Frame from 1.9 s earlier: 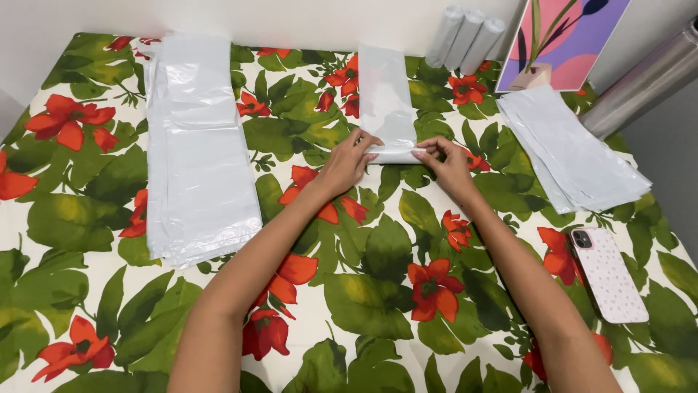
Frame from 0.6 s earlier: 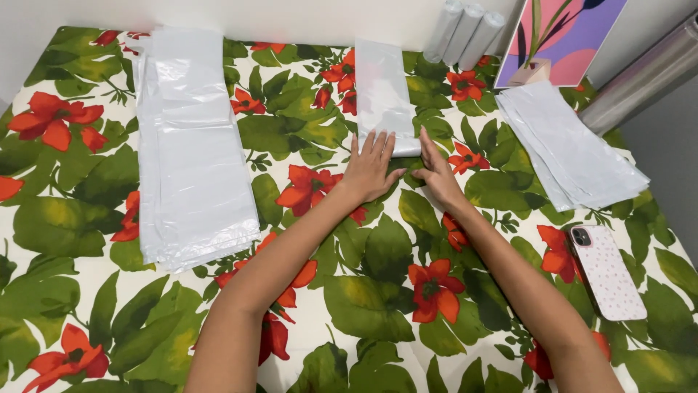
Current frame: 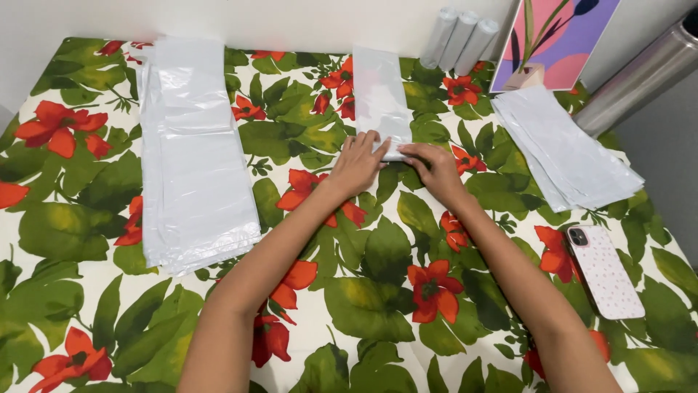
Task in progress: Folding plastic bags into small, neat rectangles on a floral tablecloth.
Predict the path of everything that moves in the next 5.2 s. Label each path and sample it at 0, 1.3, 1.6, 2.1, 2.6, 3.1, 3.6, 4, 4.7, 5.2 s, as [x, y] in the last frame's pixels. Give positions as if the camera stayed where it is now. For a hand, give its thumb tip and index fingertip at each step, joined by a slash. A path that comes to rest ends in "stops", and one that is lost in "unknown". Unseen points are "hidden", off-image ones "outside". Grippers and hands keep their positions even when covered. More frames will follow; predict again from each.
white plastic bag strip: [381, 107] [384, 109] [385, 109] [387, 112] [384, 113] [385, 113] [388, 119] [389, 121] [384, 130] [380, 131]
left hand: [384, 164]/[388, 145] [374, 143]/[377, 143] [377, 150]/[376, 145] [376, 145]/[378, 133] [372, 136]/[374, 131] [379, 158]/[383, 146] [382, 147]/[379, 139] [378, 138]/[376, 137] [398, 170]/[393, 156] [414, 167]/[400, 149]
right hand: [405, 161]/[399, 153] [407, 141]/[410, 128] [406, 161]/[406, 135] [410, 148]/[414, 126] [408, 137]/[412, 123] [406, 154]/[407, 138] [409, 150]/[417, 127] [408, 144]/[415, 129] [391, 105]/[407, 91] [380, 96]/[388, 92]

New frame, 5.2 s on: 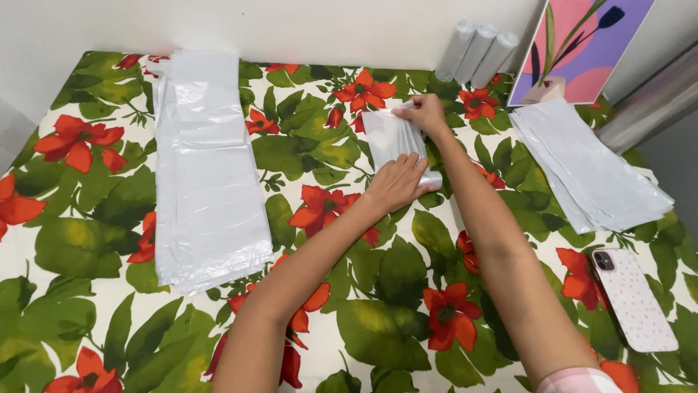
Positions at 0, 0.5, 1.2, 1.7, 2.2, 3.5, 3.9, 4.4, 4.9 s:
left hand: [433, 188]/[418, 169] [435, 188]/[418, 174] [429, 195]/[420, 172] [404, 197]/[402, 184] [396, 190]/[397, 177] [386, 166]/[393, 165] [392, 179]/[397, 168] [390, 159]/[392, 153] [390, 159]/[399, 159]
right hand: [397, 112]/[404, 107] [398, 110]/[405, 104] [428, 177]/[430, 160] [423, 180]/[431, 163] [425, 190]/[433, 155] [419, 169]/[425, 160] [421, 179]/[423, 165] [423, 164]/[427, 148] [422, 160]/[426, 145]

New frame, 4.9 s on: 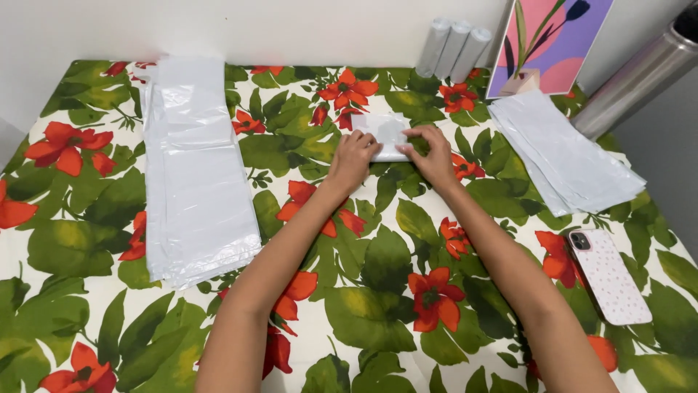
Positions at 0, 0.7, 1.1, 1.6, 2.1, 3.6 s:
white plastic bag strip: [384, 139] [387, 168] [390, 173] [385, 176] [384, 174] [394, 168]
left hand: [370, 151]/[377, 151] [373, 178]/[376, 163] [372, 172]/[373, 169] [371, 197]/[370, 179] [367, 191]/[369, 179] [383, 179]/[387, 160]
right hand: [398, 150]/[402, 135] [408, 179]/[406, 161] [412, 176]/[409, 159] [405, 185]/[404, 172] [405, 188]/[403, 179] [401, 170]/[397, 158]

